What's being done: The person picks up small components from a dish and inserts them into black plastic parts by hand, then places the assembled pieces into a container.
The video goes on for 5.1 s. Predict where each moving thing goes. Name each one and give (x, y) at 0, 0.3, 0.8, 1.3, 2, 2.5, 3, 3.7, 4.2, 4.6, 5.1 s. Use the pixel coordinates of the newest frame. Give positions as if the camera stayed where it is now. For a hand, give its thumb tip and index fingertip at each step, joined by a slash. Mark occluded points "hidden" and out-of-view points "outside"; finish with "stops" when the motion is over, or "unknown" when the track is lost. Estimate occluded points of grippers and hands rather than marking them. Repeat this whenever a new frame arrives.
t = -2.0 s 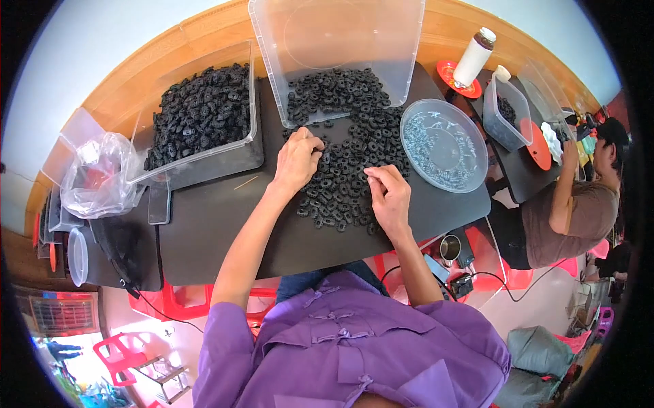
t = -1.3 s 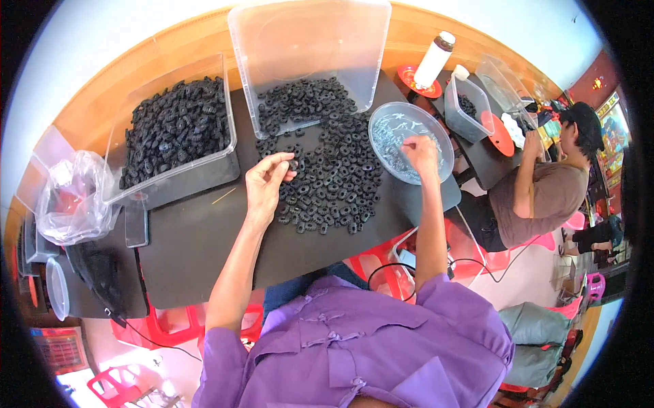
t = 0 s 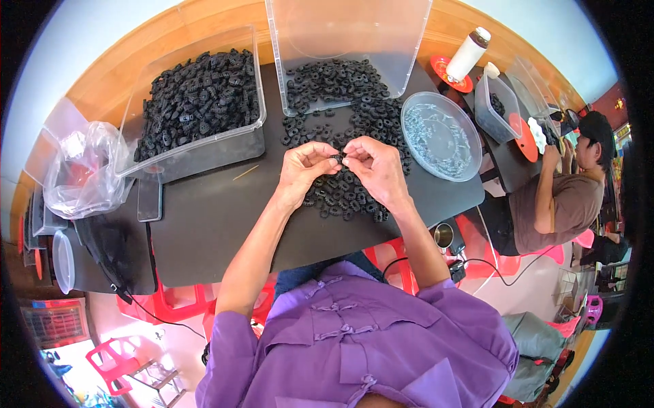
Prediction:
small black plastic part: (339, 157) (342, 163) (355, 188) (351, 182) (351, 180) (351, 179) (351, 179) (350, 177) (328, 146) (336, 152) (335, 157)
left hand: (333, 160)/(335, 152) (342, 166)/(345, 157) (352, 188)/(356, 184) (349, 182)/(353, 178) (349, 182)/(353, 177) (349, 179)/(353, 176) (348, 180)/(352, 177) (347, 178)/(351, 175) (326, 149)/(331, 143) (331, 155)/(336, 147) (334, 159)/(337, 155)
right hand: (347, 158)/(348, 152) (351, 167)/(352, 162) (338, 118)/(337, 115) (322, 119)/(320, 115) (312, 124)/(312, 118) (308, 122)/(301, 117) (308, 124)/(299, 117) (328, 120)/(329, 117) (349, 135)/(344, 130) (345, 150)/(342, 144) (346, 152)/(346, 148)

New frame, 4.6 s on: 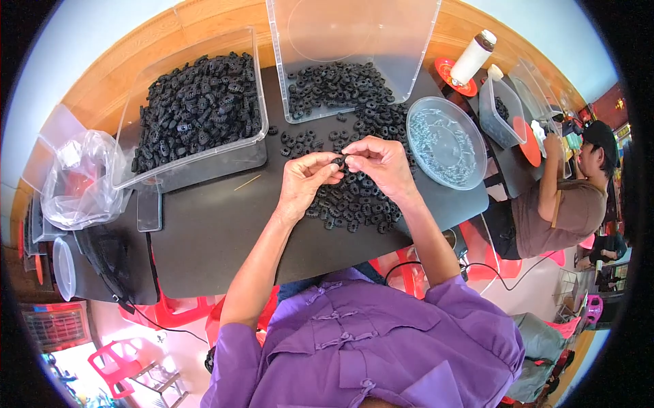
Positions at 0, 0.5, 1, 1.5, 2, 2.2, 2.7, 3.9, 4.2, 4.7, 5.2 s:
small black plastic part: hidden hidden hidden hidden hidden hidden hidden hidden (335, 128) (333, 168) (340, 174)
left hand: (334, 164)/(339, 156) (337, 168)/(340, 164) (334, 171)/(336, 164) (336, 171)/(337, 168) (339, 173)/(341, 171) (338, 171)/(342, 172) (335, 170)/(339, 170) (332, 118)/(337, 113) (329, 132)/(335, 124) (329, 168)/(335, 158) (333, 174)/(333, 166)
right hand: (349, 160)/(346, 153) (349, 161)/(349, 157) (348, 164)/(348, 161) (342, 181)/(343, 158) (341, 182)/(347, 162) (342, 181)/(343, 164) (337, 187)/(344, 154) (458, 161)/(458, 158) (452, 148)/(456, 145) (405, 156)/(406, 147) (347, 174)/(348, 167)

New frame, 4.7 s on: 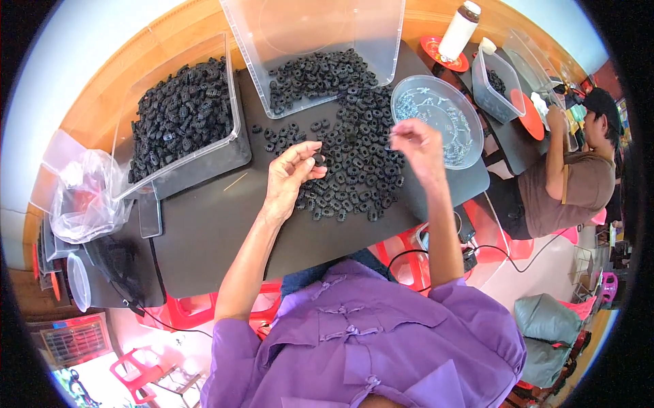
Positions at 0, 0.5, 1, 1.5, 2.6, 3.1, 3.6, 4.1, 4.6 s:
small black plastic part: (319, 159) (325, 165) (327, 169) (335, 174) (315, 154) (322, 157) (324, 166) (317, 165) (322, 168)
left hand: (314, 159)/(319, 149) (318, 165)/(318, 157) (324, 171)/(325, 164) (332, 176)/(335, 169) (313, 156)/(317, 151) (316, 161)/(322, 153) (322, 166)/(325, 162) (318, 171)/(317, 165) (319, 172)/(321, 173)
right hand: (394, 140)/(393, 130) (332, 163)/(332, 157) (335, 169)/(332, 164) (351, 102)/(350, 98) (319, 114)/(316, 112) (332, 154)/(328, 149) (335, 158)/(331, 156) (326, 164)/(322, 160) (323, 183)/(327, 159)

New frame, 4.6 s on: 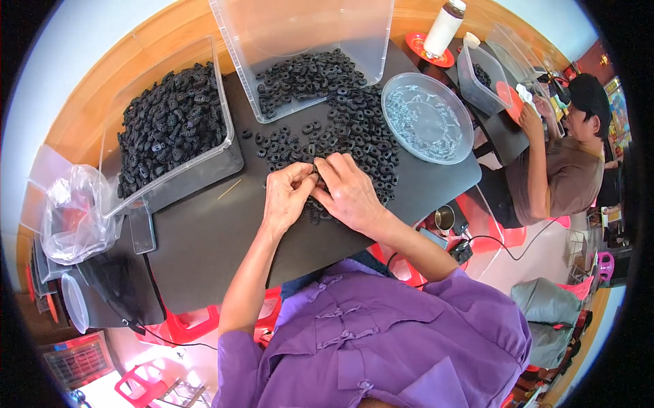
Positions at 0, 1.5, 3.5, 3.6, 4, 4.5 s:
small black plastic part: hidden hidden hidden hidden (319, 103) (300, 164)
left hand: (313, 176)/(315, 176) (137, 102)/(117, 91) (342, 113)/(349, 104) (343, 113)/(350, 106) (316, 107)/(325, 98) (293, 159)/(302, 152)
right hand: (318, 186)/(321, 161) (385, 155)/(389, 141) (396, 175)/(397, 169) (397, 174)/(398, 168) (437, 136)/(438, 130) (432, 127)/(431, 122)

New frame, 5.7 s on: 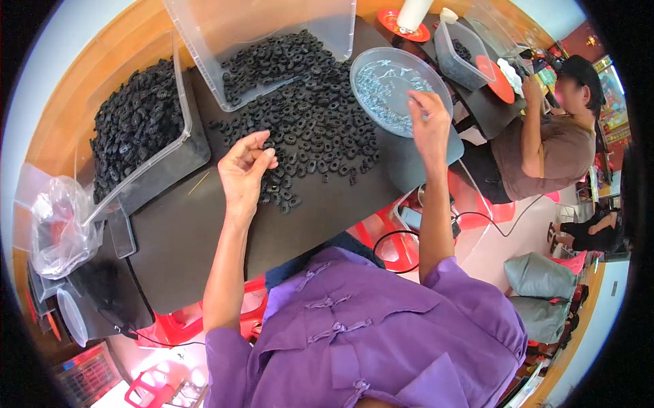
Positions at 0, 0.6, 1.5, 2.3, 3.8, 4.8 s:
small black plastic part: (269, 147) (271, 148) (285, 153) (301, 162) (306, 162) (296, 163)
left hand: (270, 150)/(266, 133) (273, 152)/(270, 138) (284, 157)/(283, 142) (301, 168)/(299, 158) (302, 167)/(305, 155) (297, 167)/(299, 161)
right hand: (410, 103)/(410, 94) (409, 118)/(409, 112) (413, 99)/(412, 94) (309, 159)/(310, 151) (317, 160)/(311, 149) (306, 172)/(291, 153)

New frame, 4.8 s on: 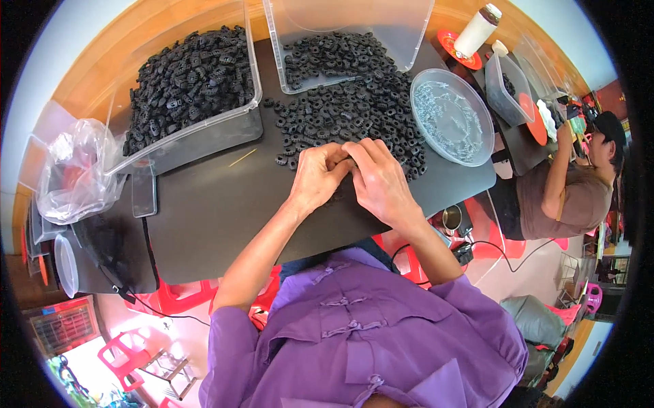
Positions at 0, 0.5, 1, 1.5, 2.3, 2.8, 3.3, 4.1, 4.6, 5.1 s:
small black plastic part: hidden hidden hidden hidden (387, 191) (377, 172) (377, 173) (393, 175) (396, 174) (382, 176)
left hand: (348, 162)/(351, 157) (346, 160)/(352, 157) (286, 121)/(284, 111) (173, 103)/(159, 83) (385, 196)/(398, 182) (379, 181)/(383, 165) (373, 174)/(381, 162) (386, 180)/(389, 170) (391, 181)/(394, 170) (377, 181)/(382, 170)
right hand: (358, 169)/(350, 148) (352, 166)/(343, 149) (410, 142)/(415, 126) (426, 178)/(428, 169) (398, 191)/(389, 186) (406, 181)/(410, 171) (406, 183)/(410, 175) (404, 178)/(398, 164) (407, 174)/(405, 165) (393, 177)/(392, 169)

